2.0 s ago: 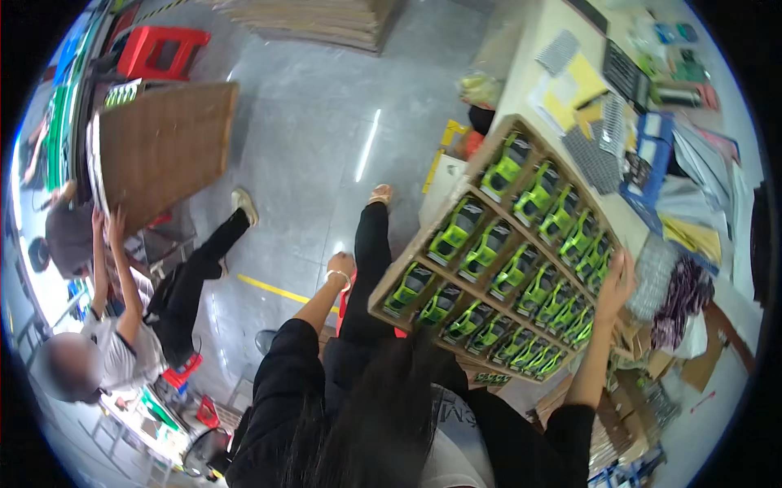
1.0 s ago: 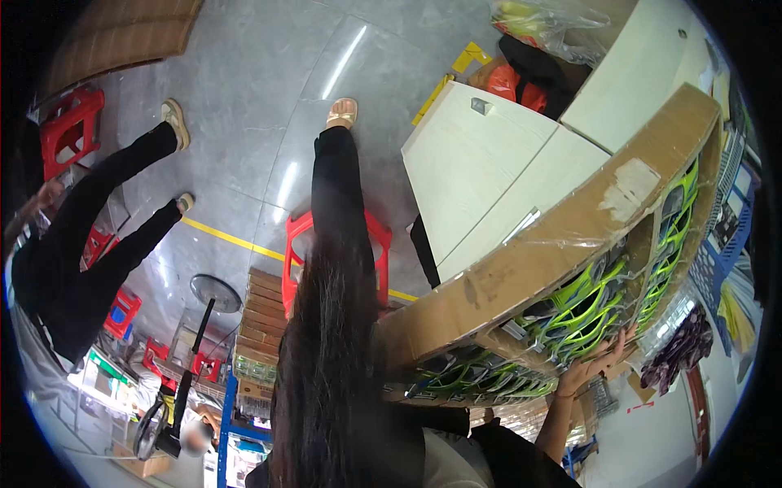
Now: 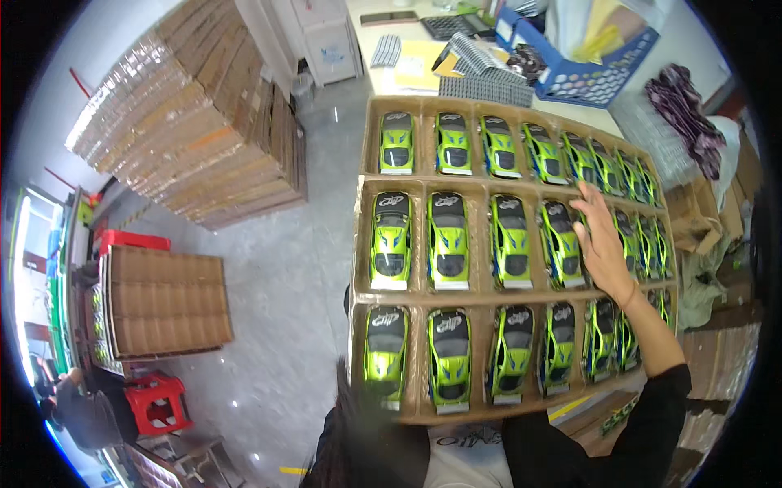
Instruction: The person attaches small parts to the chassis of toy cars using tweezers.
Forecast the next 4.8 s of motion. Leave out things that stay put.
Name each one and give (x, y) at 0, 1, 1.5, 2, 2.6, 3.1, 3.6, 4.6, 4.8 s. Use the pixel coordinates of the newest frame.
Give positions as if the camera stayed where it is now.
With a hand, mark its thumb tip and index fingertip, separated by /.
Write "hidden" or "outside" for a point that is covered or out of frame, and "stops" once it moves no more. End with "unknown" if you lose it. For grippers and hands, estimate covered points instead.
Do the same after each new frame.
metal tweezers: hidden (566, 208) (579, 214) (615, 206) (640, 256) (631, 270) (621, 278) (611, 303) (627, 292)
sheet of small black stickers: (479, 59) (479, 59) (473, 52) (525, 120) (600, 307) stops
green toy car: (396, 143) (396, 143) (396, 143) (396, 143) (396, 143) (386, 123) (391, 147) (581, 230) (588, 231)
right hand: (580, 226)/(578, 208) (558, 221)/(559, 204) (570, 232)/(571, 209) (603, 212)/(607, 190) (631, 241)/(604, 236) (612, 255)/(591, 251) (606, 265)/(586, 260) (591, 308)/(585, 305) (616, 291)/(602, 278)

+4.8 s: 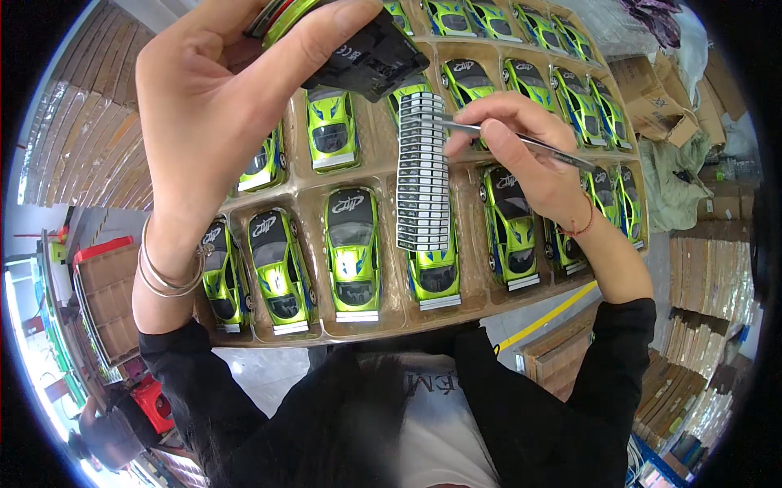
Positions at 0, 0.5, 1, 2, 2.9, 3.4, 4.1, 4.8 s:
metal tweezers: (513, 138) (477, 155) (442, 294) (428, 292) (480, 301) (450, 305) (528, 302) (512, 213)
sheet of small black stickers: (423, 173) (420, 241) (409, 253) (416, 247) (428, 256) (425, 251) (431, 265) (431, 265)
green toy car: (348, 46) (305, 76) (322, 114) (352, 134) (390, 148) (406, 141) (408, 137) (428, 146)
left hand: (331, 26)/outside (239, 58)/(230, 30) (275, 108)/(263, 67) (342, 93)/(318, 73) (398, 164)/(372, 124) (425, 175)/(411, 131) (432, 180)/(413, 139) (421, 189)/(426, 139)
right hand: (486, 135)/(459, 123) (445, 165)/(416, 152) (423, 338)/(423, 302) (429, 336)/(428, 298) (466, 329)/(475, 303) (444, 327)/(448, 314) (481, 312)/(468, 289) (479, 180)/(458, 205)

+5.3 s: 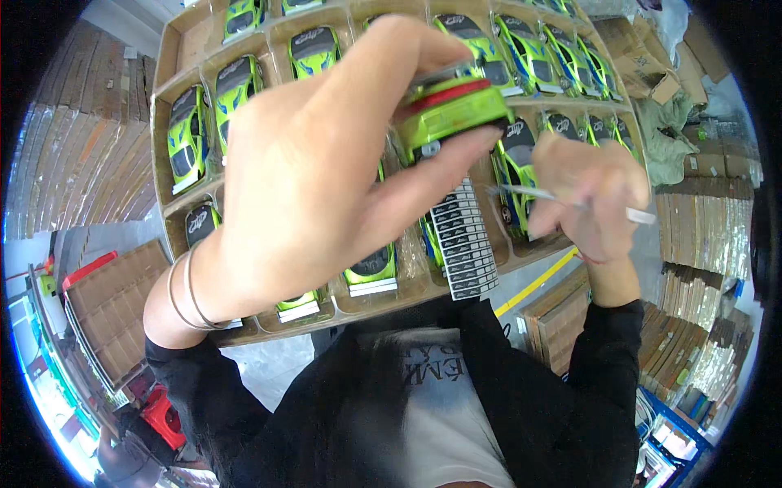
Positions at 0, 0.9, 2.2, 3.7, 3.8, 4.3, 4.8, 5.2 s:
metal tweezers: (568, 201) (591, 190) (582, 189) (603, 130) (594, 145) (547, 147) (549, 141) (537, 140)
green toy car: (450, 112) (471, 149) (469, 150) (400, 41) outside (191, 42) (198, 36) (209, 29)
green toy car: (243, 17) (243, 17) (243, 17) (243, 17) (243, 17) (243, 17) outside outside
left hand: (439, 139)/(442, 59) (449, 177)/(478, 95) (456, 179)/(486, 99) (380, 101)/(376, 31) outside (212, 37)/(210, 28) (232, 12)/(240, 6) outside
right hand: (621, 181)/(556, 191) (629, 165)/(567, 180) (614, 162)/(559, 179) (670, 119)/(597, 111) (634, 113)/(560, 111) (527, 113)/(484, 138) (520, 102)/(484, 127) (508, 99)/(486, 139)

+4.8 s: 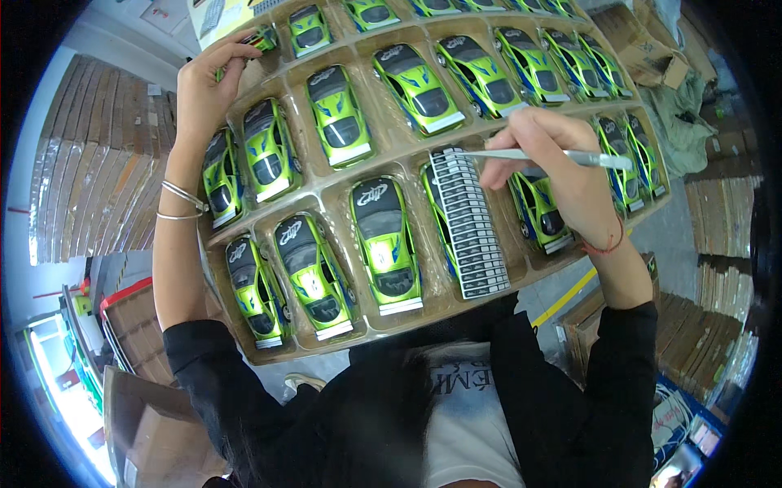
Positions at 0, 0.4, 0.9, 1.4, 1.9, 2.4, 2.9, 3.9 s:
metal tweezers: (550, 156) (540, 156) (537, 166) (591, 200) (600, 207) (598, 209) (598, 209) (582, 120)
green toy car: (257, 43) (247, 34) (439, 127) (469, 165) (482, 193) (481, 193) (489, 189) (437, 139)
left hand: (249, 58)/(256, 51) (250, 44)/(255, 17) (414, 138)/(413, 52) (447, 200)/(447, 87) (473, 223)/(486, 143) (470, 221)/(484, 142) (462, 226)/(464, 174) (406, 175)/(405, 131)
right hand: (518, 123)/(490, 150) (507, 121)/(494, 160) (496, 139)/(488, 170) (635, 157)/(604, 191) (636, 158)/(586, 195) (634, 171)/(578, 200) (629, 165)/(576, 199) (631, 88)/(586, 120)

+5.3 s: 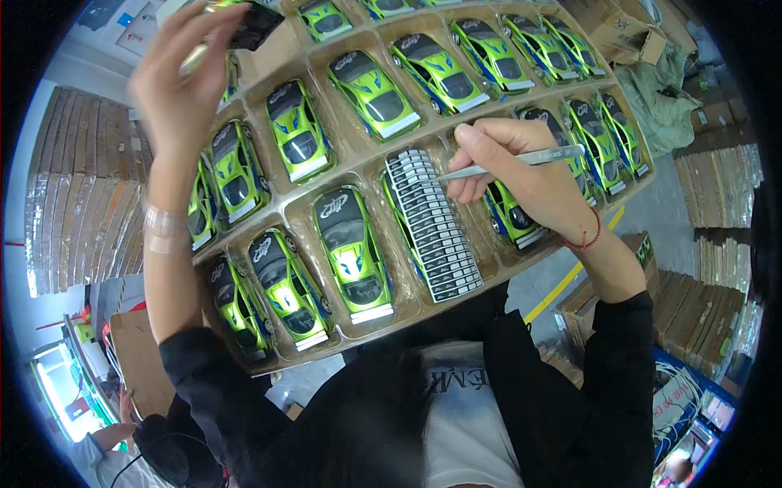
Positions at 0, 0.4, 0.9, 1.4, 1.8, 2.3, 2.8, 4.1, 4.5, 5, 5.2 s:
metal tweezers: (513, 162) (504, 162) (511, 159) (508, 165) (507, 162) (521, 169) (553, 203) (549, 200) (553, 200) (545, 189) (583, 131)
green toy car: (238, 30) (390, 112) (404, 151) (398, 150) (400, 152) (405, 154) (419, 185) (421, 189) (440, 172) (428, 173) (376, 119)
left hand: (225, 32)/(237, 6) (359, 173)/(393, 136) (405, 172)/(404, 90) (406, 186)/(407, 107) (407, 185)/(407, 106) (396, 179)/(383, 104) (408, 216)/(404, 148) (412, 216)/(410, 150) (418, 213)/(412, 191) (414, 219)/(408, 202) (358, 170)/(337, 126)
right hand: (468, 137)/(459, 172) (463, 135)/(457, 171) (463, 133)/(455, 170) (463, 135)/(458, 173) (460, 135)/(455, 173) (475, 130)/(466, 172) (616, 147)/(556, 195) (605, 136)/(543, 191) (608, 137)/(546, 191) (592, 123)/(539, 178) (630, 90)/(583, 132)

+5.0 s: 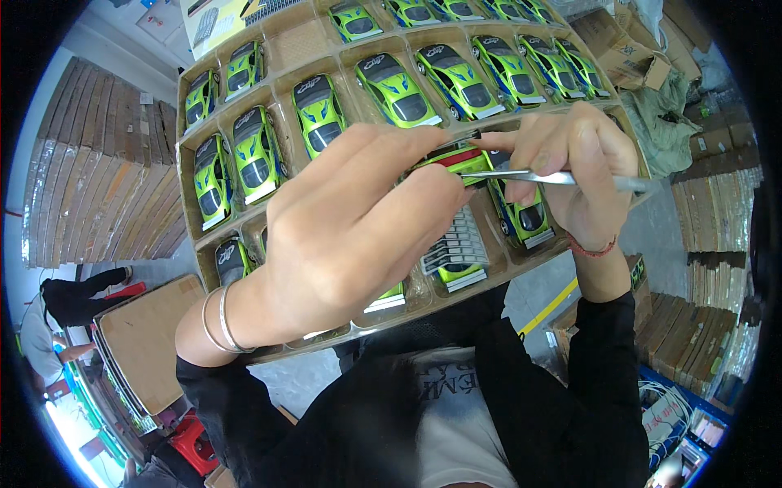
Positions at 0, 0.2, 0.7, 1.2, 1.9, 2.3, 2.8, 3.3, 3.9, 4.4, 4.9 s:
metal tweezers: (556, 178) (586, 136) (554, 157) (534, 161) (520, 163) (517, 168) (530, 173) (545, 178) stops
green toy car: (455, 165) (417, 112) (312, 40) hidden hidden (313, 47) stops
green toy car: (356, 22) (356, 22) (356, 22) (388, 11) (404, 90) (433, 148) (432, 145) (445, 170) (445, 169) (446, 170) (454, 167)
left hand: (441, 202)/(444, 180) (399, 153)/(396, 107) (328, 35)/(323, 21) (379, 12)/(381, 2) (346, 84)/(378, 12) (405, 165)/(446, 119) (419, 170)/(421, 100) (431, 198)/(450, 133) (432, 197)/(446, 132) (434, 198)/(448, 133) (429, 203)/(431, 170)
right hand: (594, 125)/(551, 170) (626, 103)/(586, 136) (532, 119)/(513, 154) (510, 128)/(497, 163) (480, 139)/(477, 174) (476, 142)/(474, 173) (512, 138)/(498, 172) (589, 138)/(548, 172) (593, 139)/(552, 172) unknown

